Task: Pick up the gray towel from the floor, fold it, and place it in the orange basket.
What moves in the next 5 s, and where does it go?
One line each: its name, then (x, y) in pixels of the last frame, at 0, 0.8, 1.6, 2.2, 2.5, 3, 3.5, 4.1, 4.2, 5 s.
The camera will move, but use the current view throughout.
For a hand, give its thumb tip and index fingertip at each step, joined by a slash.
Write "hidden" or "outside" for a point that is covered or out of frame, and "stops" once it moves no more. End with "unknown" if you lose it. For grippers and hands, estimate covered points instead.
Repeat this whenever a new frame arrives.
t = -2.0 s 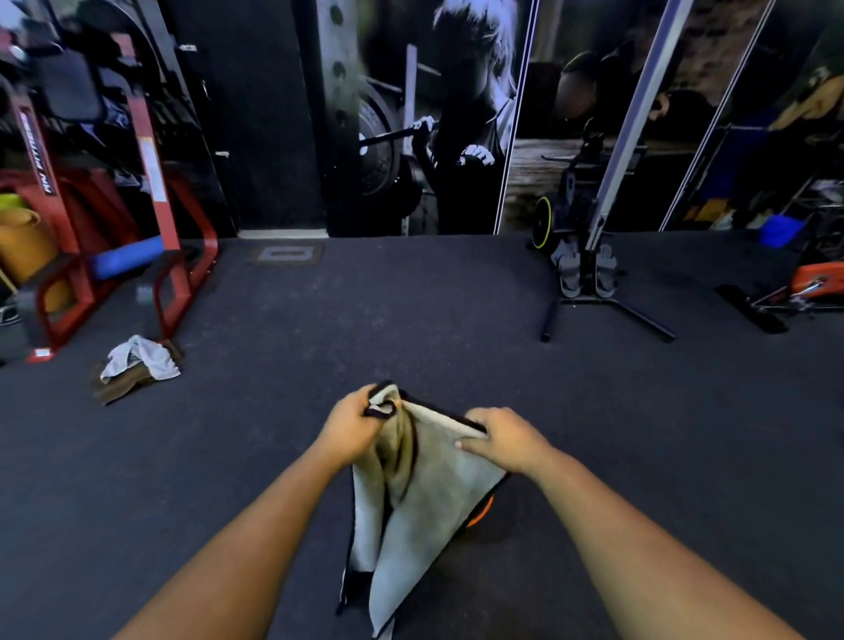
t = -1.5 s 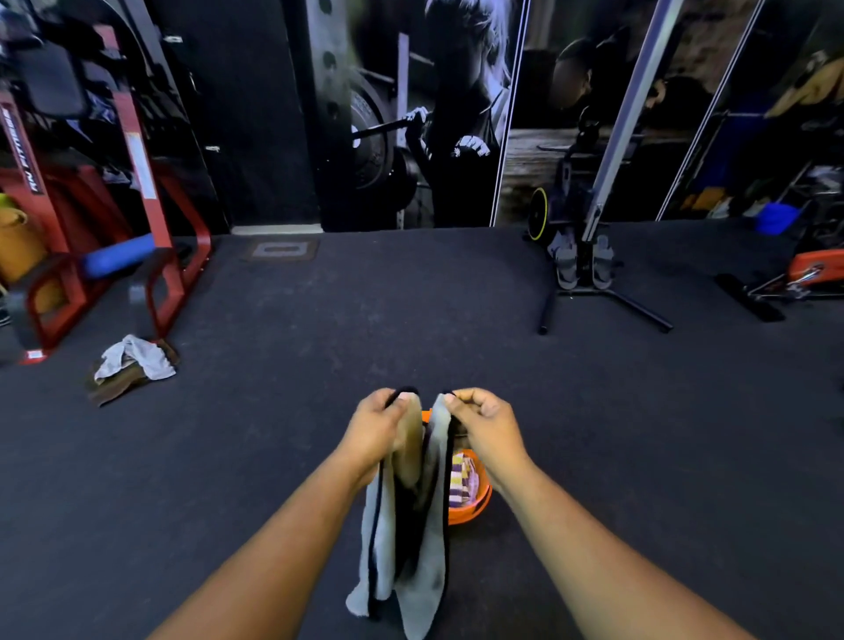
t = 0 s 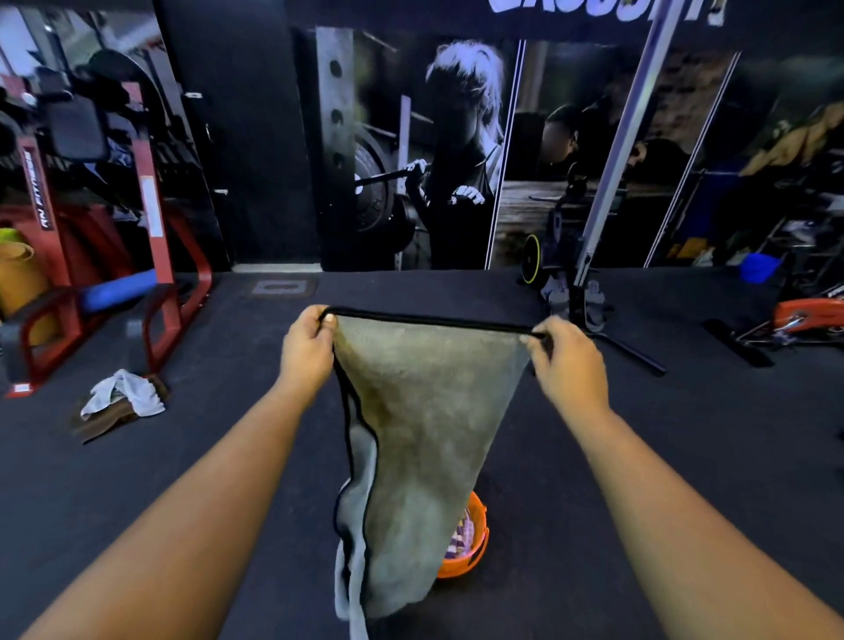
light gray towel with black trim: (415, 449) (444, 447) (419, 466) (433, 468) (429, 463) (419, 440) (427, 426) (436, 488) (437, 487) (414, 474)
left hand: (328, 316)/(336, 321) (397, 304)/(402, 309) (374, 340)/(378, 338) (426, 366)/(427, 360) (422, 370)/(424, 355) (382, 307)/(389, 302) (430, 343)/(428, 336) (432, 455)/(434, 444) (431, 449)/(433, 432) (423, 392)/(430, 391)
right hand: (526, 338)/(537, 340) (490, 311)/(497, 308) (476, 345)/(483, 336) (443, 361)/(439, 350) (459, 354)/(458, 336) (454, 322)/(452, 307) (475, 330)/(456, 334) (441, 386)/(436, 388) (455, 386)/(447, 383) (443, 450)/(439, 436)

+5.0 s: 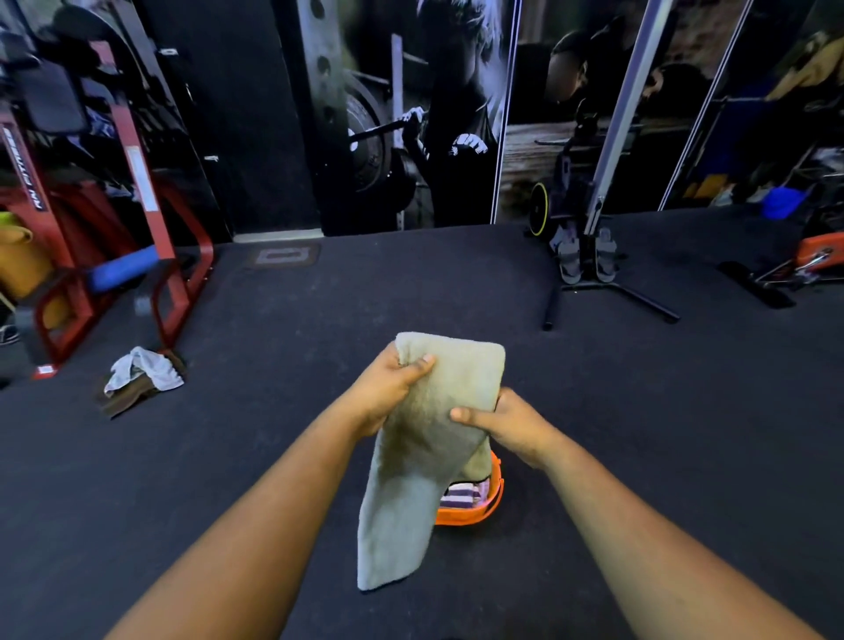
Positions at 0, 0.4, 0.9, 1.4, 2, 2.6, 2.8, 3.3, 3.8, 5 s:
light gray towel with black trim: (425, 435) (443, 444) (423, 447) (431, 437) (427, 448) (434, 442) (435, 446) (444, 427) (442, 372) (427, 417)
left hand: (430, 354)/(437, 352) (421, 367)/(429, 368) (420, 358)/(407, 372) (412, 380)/(404, 372) (411, 371)/(376, 351) (402, 382)/(400, 351) (399, 380)/(399, 354) (400, 338)/(404, 330) (424, 403)/(425, 387) (414, 357)/(378, 331)
right hand: (453, 411)/(449, 397) (455, 368)/(447, 367) (458, 374)/(469, 371) (461, 395)/(471, 372) (471, 384)/(479, 359) (478, 397)/(479, 360) (478, 398)/(480, 368) (485, 348)/(491, 335) (474, 217)/(477, 209) (468, 392)/(477, 368)

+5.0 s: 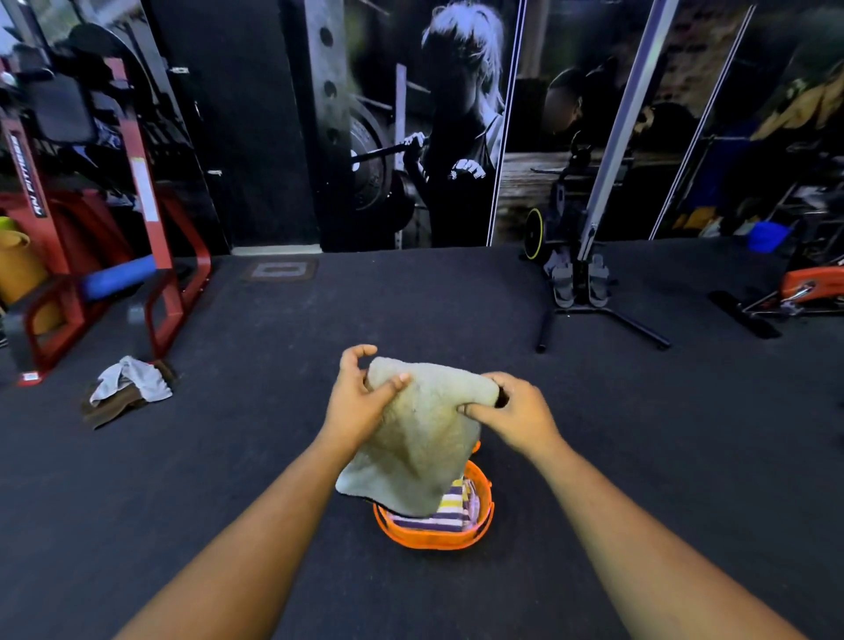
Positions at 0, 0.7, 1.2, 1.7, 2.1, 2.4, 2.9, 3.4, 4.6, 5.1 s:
light gray towel with black trim: (419, 435) (411, 422) (370, 373) (421, 373) (449, 399) (441, 449) (432, 478) (431, 488) (428, 479) (428, 479)
left hand: (409, 375)/(375, 348) (392, 380)/(384, 362) (350, 353)/(348, 350) (353, 363)/(374, 379) (417, 398)/(410, 416) (418, 449)/(412, 465) (404, 500)/(388, 490) (429, 513)/(422, 488) (427, 502)/(419, 479) (417, 453)/(396, 434)
right hand: (461, 412)/(470, 388) (448, 334)/(443, 338) (423, 398)/(427, 428) (469, 391)/(478, 391) (479, 408)/(485, 413) (470, 465)/(478, 471) (457, 494)/(472, 482) (434, 514)/(450, 493) (436, 508)/(445, 486) (429, 460)/(438, 438)

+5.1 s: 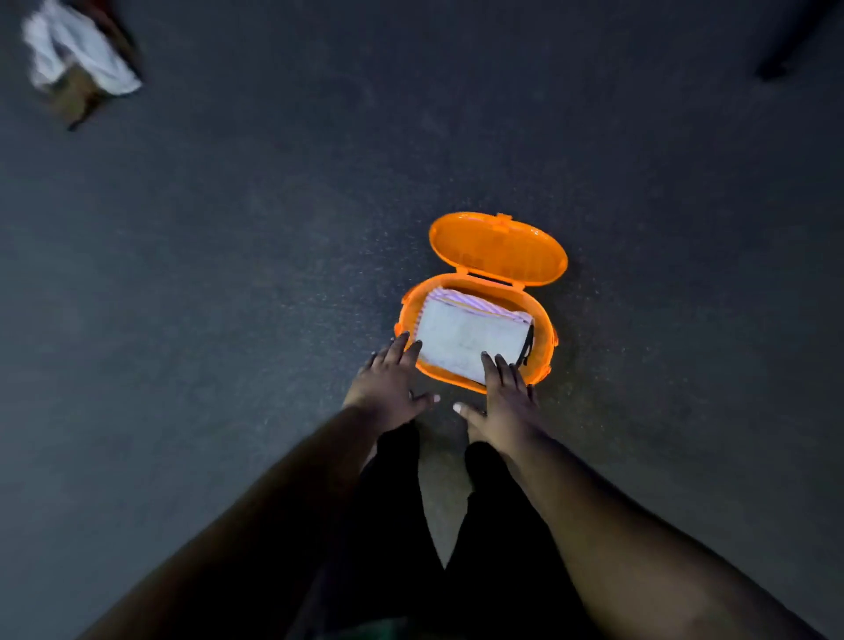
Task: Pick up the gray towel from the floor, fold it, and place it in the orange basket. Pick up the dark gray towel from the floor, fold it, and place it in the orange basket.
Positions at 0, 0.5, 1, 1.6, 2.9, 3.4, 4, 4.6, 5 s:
left hand: (434, 397)/(408, 338) (244, 582)/(156, 527) outside outside outside outside outside outside outside
right hand: (453, 405)/(484, 352) (275, 550)/(265, 446) outside outside outside outside outside outside outside

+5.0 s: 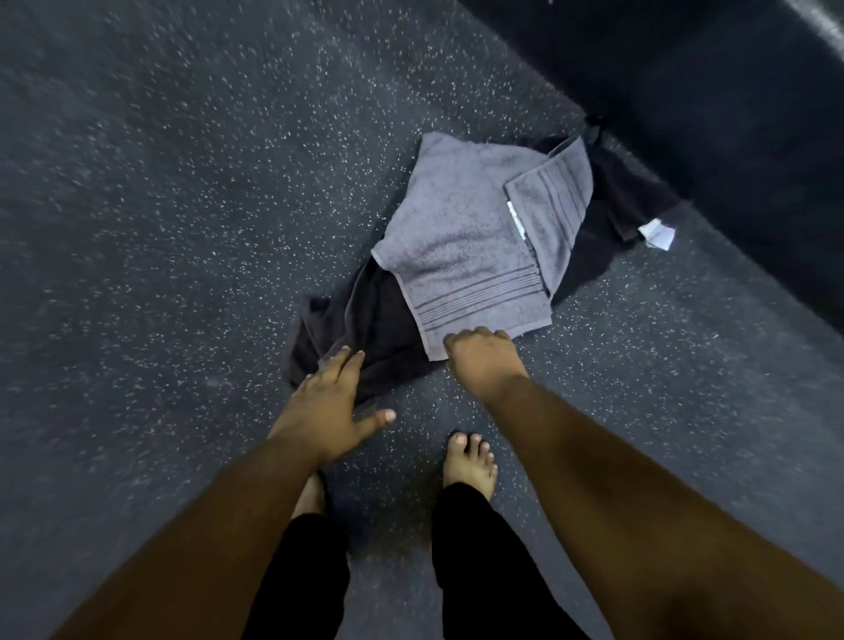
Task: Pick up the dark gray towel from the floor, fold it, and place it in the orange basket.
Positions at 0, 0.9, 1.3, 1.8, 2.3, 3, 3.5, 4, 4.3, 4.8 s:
left hand: (396, 410)/(361, 344) (411, 454)/(373, 352) unknown
right hand: (464, 358)/(457, 344) (491, 375)/(493, 364) unknown

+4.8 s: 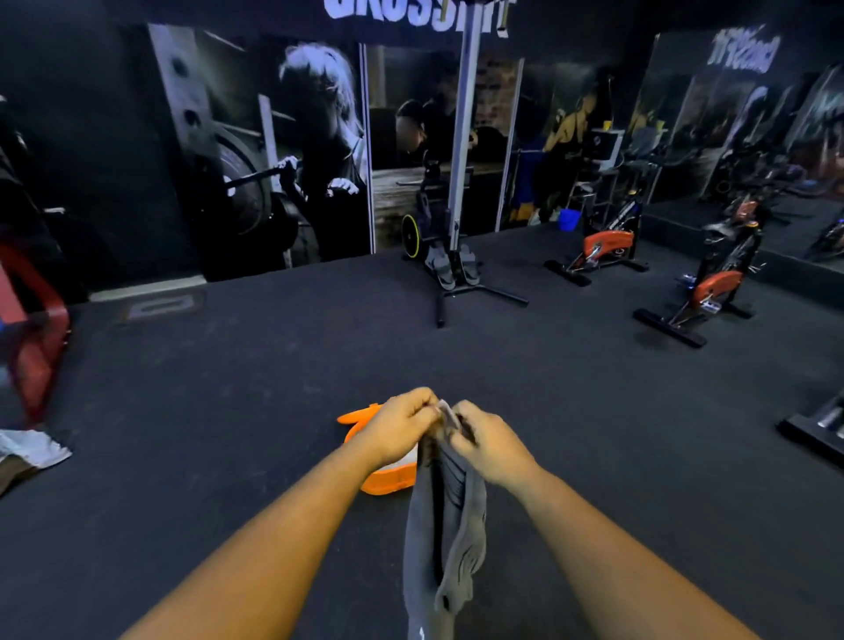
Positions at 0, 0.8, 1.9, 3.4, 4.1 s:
gray towel with ribbed stripes: (443, 528) (400, 368) (434, 351) (420, 278) (433, 310)
left hand: (440, 403)/(432, 415) (355, 299)/(356, 311) (409, 302)/(412, 300) (368, 216)/(374, 217) (418, 282)/(412, 276)
right hand: (450, 433)/(461, 433) (459, 338)/(468, 340) (410, 297)/(408, 301) (446, 218)/(447, 213) (431, 232)/(422, 238)

